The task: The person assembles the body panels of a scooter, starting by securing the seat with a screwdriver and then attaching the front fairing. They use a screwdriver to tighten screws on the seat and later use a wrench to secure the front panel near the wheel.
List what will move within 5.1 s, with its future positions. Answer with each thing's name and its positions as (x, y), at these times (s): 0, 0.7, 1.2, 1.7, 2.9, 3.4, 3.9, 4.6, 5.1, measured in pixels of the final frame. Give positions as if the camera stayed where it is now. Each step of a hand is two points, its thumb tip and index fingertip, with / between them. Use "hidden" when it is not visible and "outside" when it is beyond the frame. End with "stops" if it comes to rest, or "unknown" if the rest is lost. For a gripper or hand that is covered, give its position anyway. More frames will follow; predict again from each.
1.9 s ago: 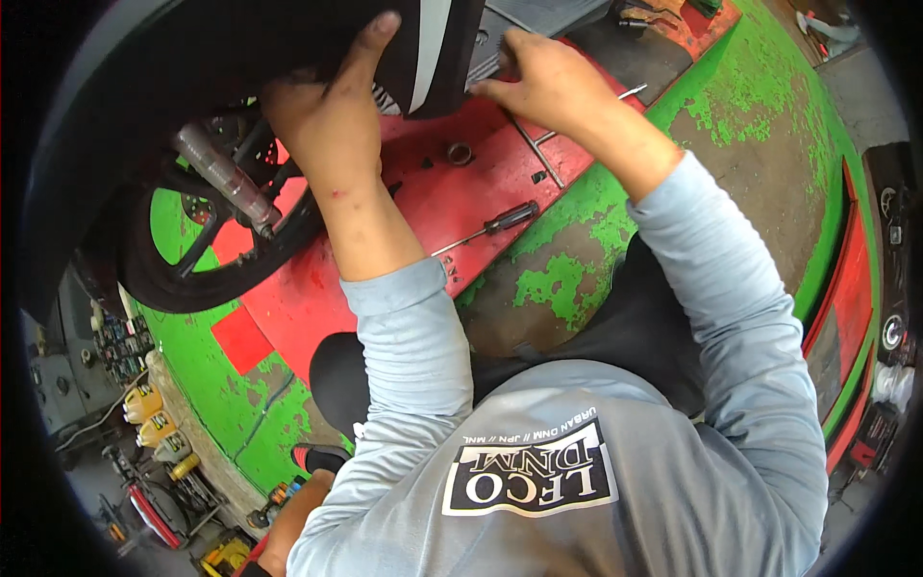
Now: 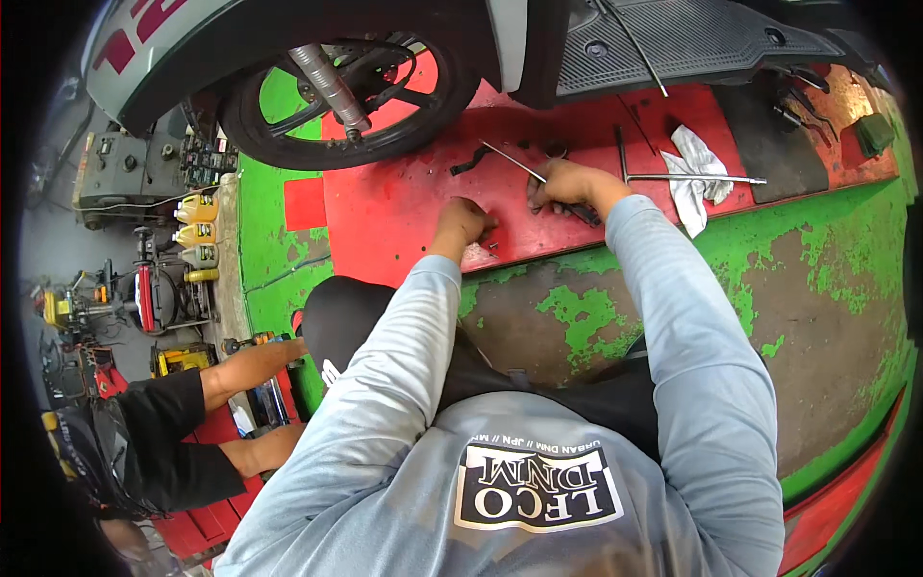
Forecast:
black-handled screwdriver: (548, 183) (518, 179) (486, 187) (478, 186) (426, 172) (394, 181) (396, 161) (333, 163) (326, 162)
small metal screw: hidden (492, 189) (490, 188) (489, 187) (457, 98) hidden hidden (485, 66) (485, 66)
left hand: (496, 220)/(486, 221) (487, 180)/(498, 194) (497, 199)/(500, 214) (510, 197)/(506, 180) (487, 96)/(495, 91) (543, 89)/(546, 66) (535, 83)/(547, 63) (423, 170)/(435, 177) (408, 186)/(446, 170)
right hand: (534, 206)/(535, 202) (492, 184)/(501, 188) (497, 194)/(506, 194) (506, 175)/(509, 183) (524, 159)/(521, 169) (499, 136)/(506, 122) (497, 135)/(510, 126) (476, 105)/(482, 89) (477, 95)/(473, 95)

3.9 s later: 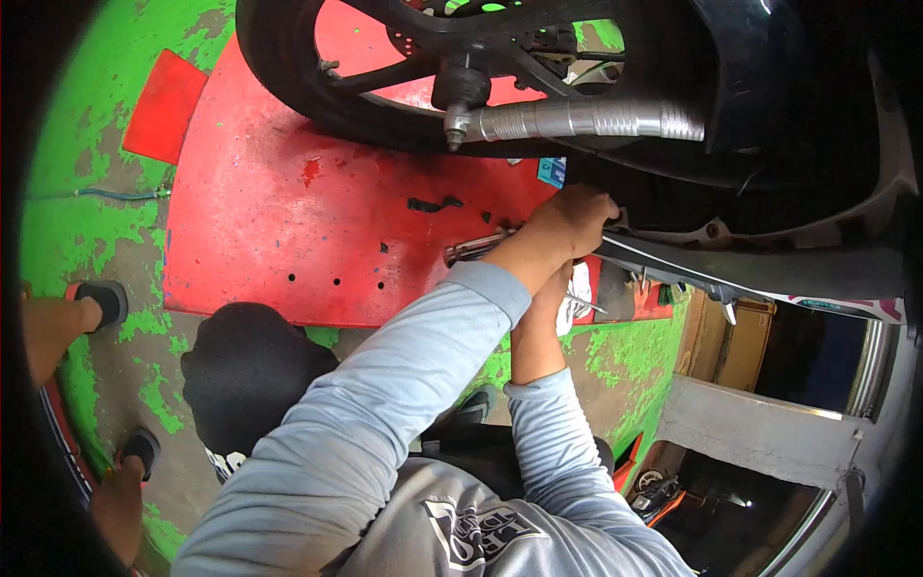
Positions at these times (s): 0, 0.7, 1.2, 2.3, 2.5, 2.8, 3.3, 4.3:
black-handled screwdriver: (508, 239) (527, 231) (533, 231) (532, 230) (533, 223) (508, 246) (513, 300) (538, 278)
small metal screw: hidden hidden hidden (426, 315) (426, 315) (426, 315) (461, 294) (572, 226)
left hand: (594, 227)/(608, 219) (491, 248)/(468, 245) (496, 274)/(494, 251) (500, 252)/(497, 237) (494, 245)/(503, 217) (443, 229)/(440, 243) (413, 312)/(420, 307) (565, 216)/(566, 222)
right hand: (535, 238)/(532, 226) (576, 229)/(568, 203) (585, 224)/(570, 210) (589, 217)/(564, 198) (592, 211)/(562, 188) (572, 223)/(541, 213) (517, 266)/(494, 275) (542, 265)/(509, 273)

